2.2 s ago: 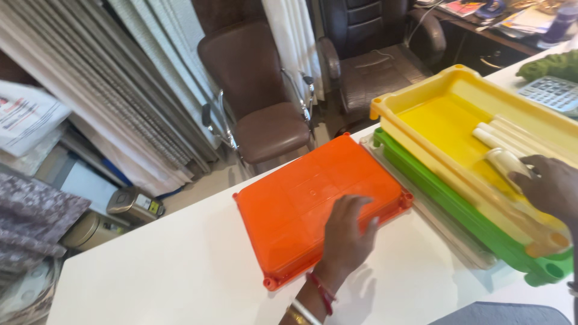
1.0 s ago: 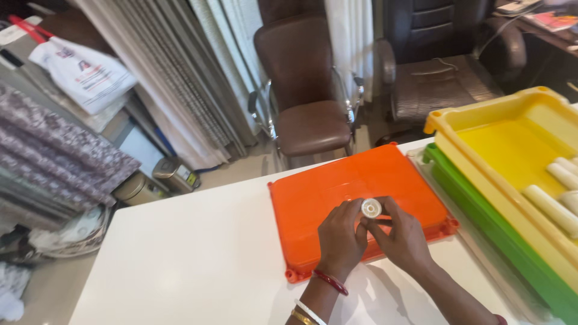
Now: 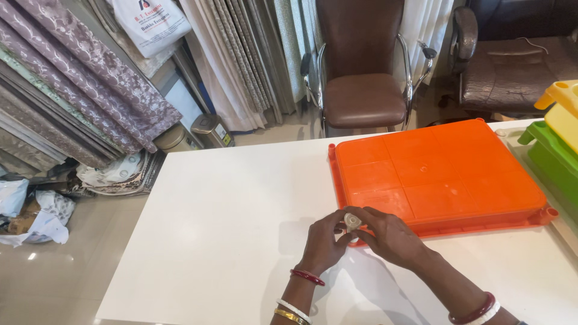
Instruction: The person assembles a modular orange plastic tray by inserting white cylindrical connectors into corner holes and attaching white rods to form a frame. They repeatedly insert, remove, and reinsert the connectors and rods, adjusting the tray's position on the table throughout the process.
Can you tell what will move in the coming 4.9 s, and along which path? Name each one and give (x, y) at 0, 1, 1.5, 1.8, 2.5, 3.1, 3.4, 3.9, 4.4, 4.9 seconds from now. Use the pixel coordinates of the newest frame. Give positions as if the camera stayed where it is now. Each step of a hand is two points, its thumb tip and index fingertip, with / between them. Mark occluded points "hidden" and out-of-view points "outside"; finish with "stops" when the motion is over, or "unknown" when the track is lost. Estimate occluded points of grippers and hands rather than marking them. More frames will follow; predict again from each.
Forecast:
short white cylindrical connector: (352, 224) (351, 226) (349, 236) (350, 240) (352, 236) (350, 230) (347, 233) (349, 233) (347, 233) (351, 232)
left hand: (355, 234)/(352, 215) (353, 233)/(353, 216) (356, 235)/(347, 223) (351, 234)/(346, 222) (353, 235)/(348, 226) (353, 237)/(348, 229) (354, 239)/(352, 228) stops
right hand: (356, 235)/(347, 209) (353, 234)/(346, 215) (350, 233)/(349, 227) (347, 239)/(339, 217) (349, 235)/(352, 231) (350, 230)/(354, 224) (347, 231)/(358, 225) (347, 235)/(355, 225) (347, 236)/(351, 223) (346, 235)/(358, 227)

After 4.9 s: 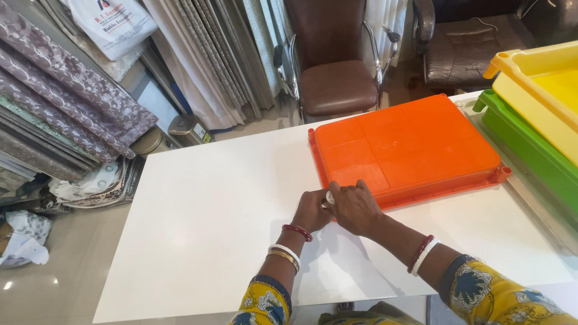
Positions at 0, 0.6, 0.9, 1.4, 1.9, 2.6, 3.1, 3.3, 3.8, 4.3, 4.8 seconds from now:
orange plastic tray: (406, 151) (406, 151) (406, 151) (406, 151) (396, 154) (403, 157) (409, 162) stops
short white cylindrical connector: (331, 199) (326, 202) (324, 200) (347, 205) stops
left hand: (334, 204)/(334, 200) (338, 210)/(331, 204) (336, 208)/(330, 203) (354, 200)/(348, 185) (398, 202)/(402, 191) (454, 201)/(462, 182) outside outside outside (570, 148)/outside (516, 183)/(508, 170)
right hand: (327, 205)/(338, 197) (330, 208)/(336, 197) (331, 209)/(335, 199) (354, 208)/(361, 188) (441, 188)/(448, 173) (457, 205)/(463, 180) outside outside outside outside (510, 177)/(520, 166)

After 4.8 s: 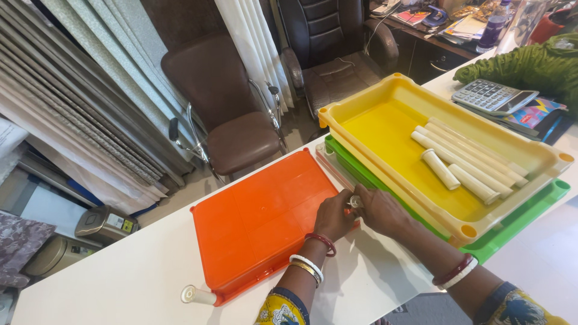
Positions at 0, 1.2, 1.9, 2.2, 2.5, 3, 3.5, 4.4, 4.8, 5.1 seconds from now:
orange plastic tray: (269, 222) (269, 222) (269, 222) (269, 218) (269, 223) (276, 244) (273, 237) stops
short white cylindrical connector: (355, 203) (348, 198) (351, 215) (353, 224) stops
short white cylindrical connector: (441, 169) (441, 169) (441, 169) (441, 169) (441, 169) (441, 169) (441, 174) (309, 141) (307, 150) (306, 151)
left hand: (360, 212)/(353, 202) (361, 210)/(354, 193) (343, 231)/(322, 195) (317, 242)/(292, 207) (312, 254)/(292, 222) (327, 251)/(304, 223) (351, 220)/(333, 192) (312, 148)/(309, 144) (314, 158)/(308, 152) (313, 157)/(309, 151)
right hand: (354, 208)/(358, 196) (357, 207)/(354, 203) (350, 215)/(349, 194) (324, 237)/(316, 209) (333, 253)/(317, 223) (337, 217)/(335, 200) (435, 175)/(441, 162) (311, 150)/(306, 135) (310, 159)/(308, 150) (309, 153)/(313, 150)

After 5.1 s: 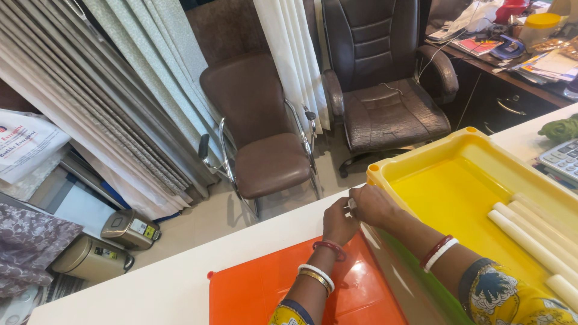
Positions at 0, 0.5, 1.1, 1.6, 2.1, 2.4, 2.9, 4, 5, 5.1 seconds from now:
short white cylindrical connector: (564, 291) (564, 291) (564, 291) (564, 291) (564, 291) (564, 291) (560, 291) (462, 231) (329, 248) (306, 255)
left hand: (359, 213)/(354, 202) (358, 213)/(355, 201) (357, 217)/(348, 194) (355, 217)/(352, 199) (355, 222)/(352, 200) (396, 218)/(385, 186) (568, 305)/(568, 274) (477, 249)/(468, 228) (330, 265)/(322, 241) (305, 271)/(299, 248)
right hand: (353, 206)/(358, 202) (353, 212)/(362, 204) (354, 217)/(357, 212) (355, 211)/(356, 209) (356, 216)/(356, 213) (403, 220)/(406, 207) (564, 311)/outside (469, 249)/(474, 229) (331, 262)/(318, 234) (306, 268)/(296, 245)

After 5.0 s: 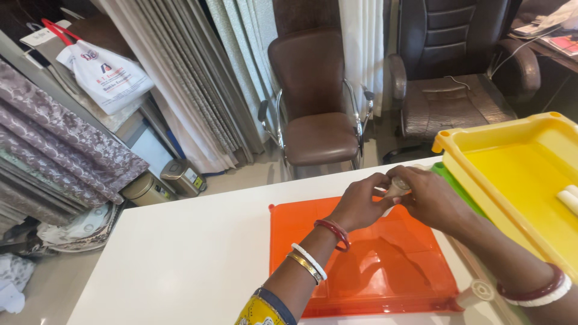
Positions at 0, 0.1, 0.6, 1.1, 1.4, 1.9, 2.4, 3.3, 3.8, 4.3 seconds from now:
short white cylindrical connector: (395, 193) (369, 197) (284, 193) (275, 195) stops
left hand: (400, 201)/(392, 184) (373, 205)/(367, 188) (287, 202)/(285, 189) (273, 200)/(278, 192) (276, 203)/(279, 193) (273, 198)/(272, 187) (271, 199)/(273, 186) (272, 192)/(275, 189) (272, 190)/(272, 185) (271, 189)/(275, 189)
right hand: (399, 200)/(391, 175) (374, 203)/(367, 182) (288, 201)/(277, 183) (272, 200)/(269, 189) (275, 199)/(271, 189) (273, 198)/(274, 188) (274, 199)/(278, 188) (277, 195)/(282, 192) (277, 202)/(276, 188) (277, 196)/(283, 189)

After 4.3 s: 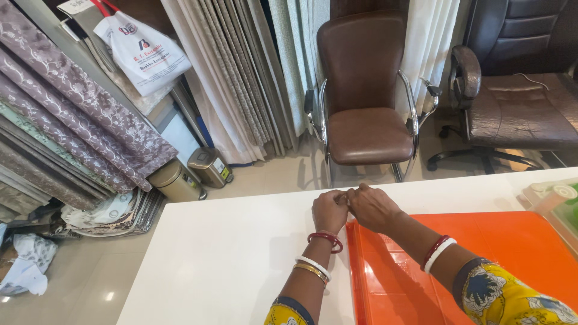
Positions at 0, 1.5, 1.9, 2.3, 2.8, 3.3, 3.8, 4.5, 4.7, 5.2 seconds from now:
left hand: (344, 196)/(346, 195) (359, 202)/(348, 197) (359, 204)/(350, 196) (367, 203)/(352, 196) (358, 197)/(351, 200) (366, 194)/(355, 194) (364, 197)/(358, 205) (365, 181)/(357, 200) stops
right hand: (350, 205)/(357, 197) (354, 234)/(364, 197) (353, 252)/(366, 211) stops

